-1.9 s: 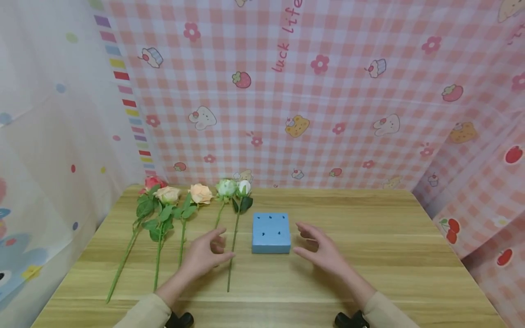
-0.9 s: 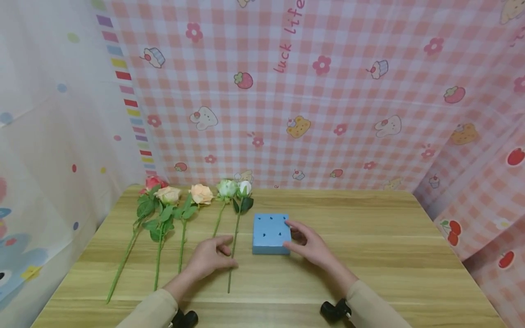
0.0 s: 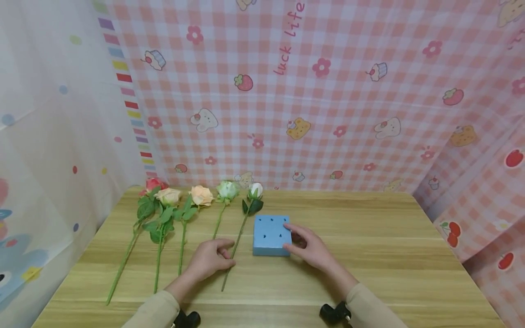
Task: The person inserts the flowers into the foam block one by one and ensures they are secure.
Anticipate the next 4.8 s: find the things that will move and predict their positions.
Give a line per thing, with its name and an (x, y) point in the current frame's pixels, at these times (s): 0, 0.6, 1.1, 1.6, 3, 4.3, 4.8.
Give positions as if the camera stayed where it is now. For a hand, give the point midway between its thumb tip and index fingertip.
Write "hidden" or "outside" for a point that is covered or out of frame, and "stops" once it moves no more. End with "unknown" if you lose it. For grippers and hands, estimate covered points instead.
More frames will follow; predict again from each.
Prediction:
white rose: (245, 219) (249, 219) (246, 212) (247, 189) (282, 154) (296, 160) (292, 166)
left hand: (236, 249) (236, 249) (235, 246) (241, 229) (276, 196) (288, 198) (287, 202)

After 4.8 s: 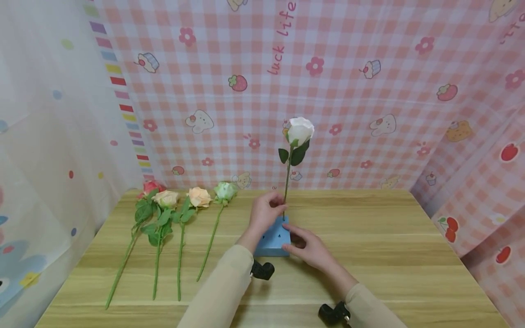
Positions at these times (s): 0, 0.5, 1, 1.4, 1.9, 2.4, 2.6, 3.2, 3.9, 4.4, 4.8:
left hand: (284, 201) (284, 206) (283, 206) (284, 207) (282, 209) (275, 212) (266, 215) (232, 221) (213, 230) (212, 238) (212, 239)

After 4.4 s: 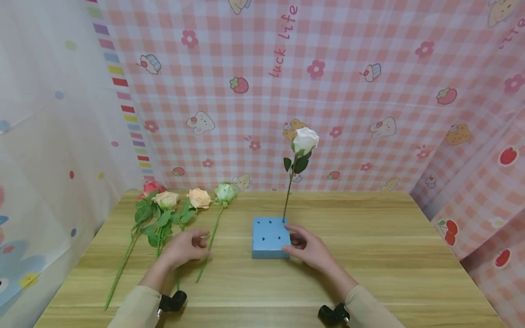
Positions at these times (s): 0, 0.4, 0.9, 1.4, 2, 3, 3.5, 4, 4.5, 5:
light green rose: (218, 220) (218, 220) (218, 220) (218, 220) (219, 221) (229, 220) (226, 212) (228, 196) (236, 177) (243, 162)
left hand: (212, 239) (212, 240) (215, 241) (215, 241) (214, 242) (214, 240) (216, 234) (223, 224) (235, 210) (246, 201)

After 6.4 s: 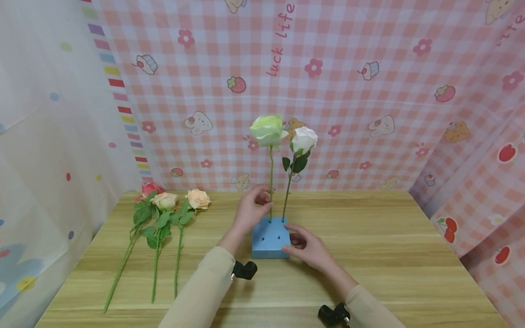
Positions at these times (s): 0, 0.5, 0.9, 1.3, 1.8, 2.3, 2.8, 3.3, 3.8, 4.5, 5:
light green rose: (272, 161) (270, 165) (272, 169) stops
left hand: (271, 195) (269, 197) (270, 201) (270, 203) (270, 204) (270, 207) (270, 208) (268, 210) (259, 220) (216, 230) (183, 232)

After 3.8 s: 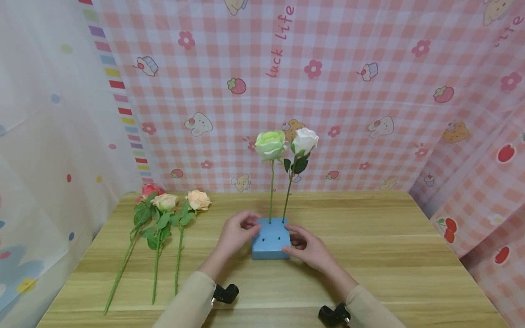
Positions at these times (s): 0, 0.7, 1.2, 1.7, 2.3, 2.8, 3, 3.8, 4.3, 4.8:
coral pink rose: (135, 237) (135, 237) (135, 237) (135, 237) (135, 237) (135, 237) (135, 237) (135, 236) (136, 225) (136, 202)
left hand: (259, 220) (216, 231) (183, 233) (149, 238) (125, 243) (129, 253) (129, 255) (132, 261) (138, 249) (149, 233)

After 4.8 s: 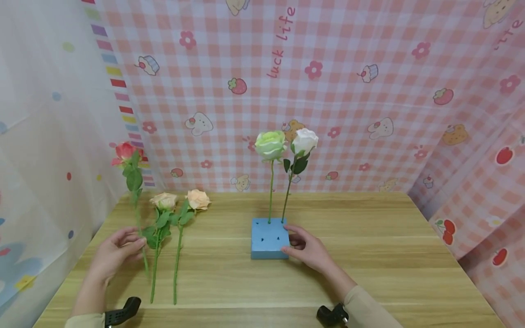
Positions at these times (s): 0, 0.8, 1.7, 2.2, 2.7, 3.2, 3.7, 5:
coral pink rose: (136, 200) (168, 177) (211, 164) (227, 153) (240, 154) (249, 157) (253, 160) (254, 173)
left hand: (148, 231) (188, 221) (226, 209) (242, 200) (253, 196) (259, 199) (260, 200) (260, 207)

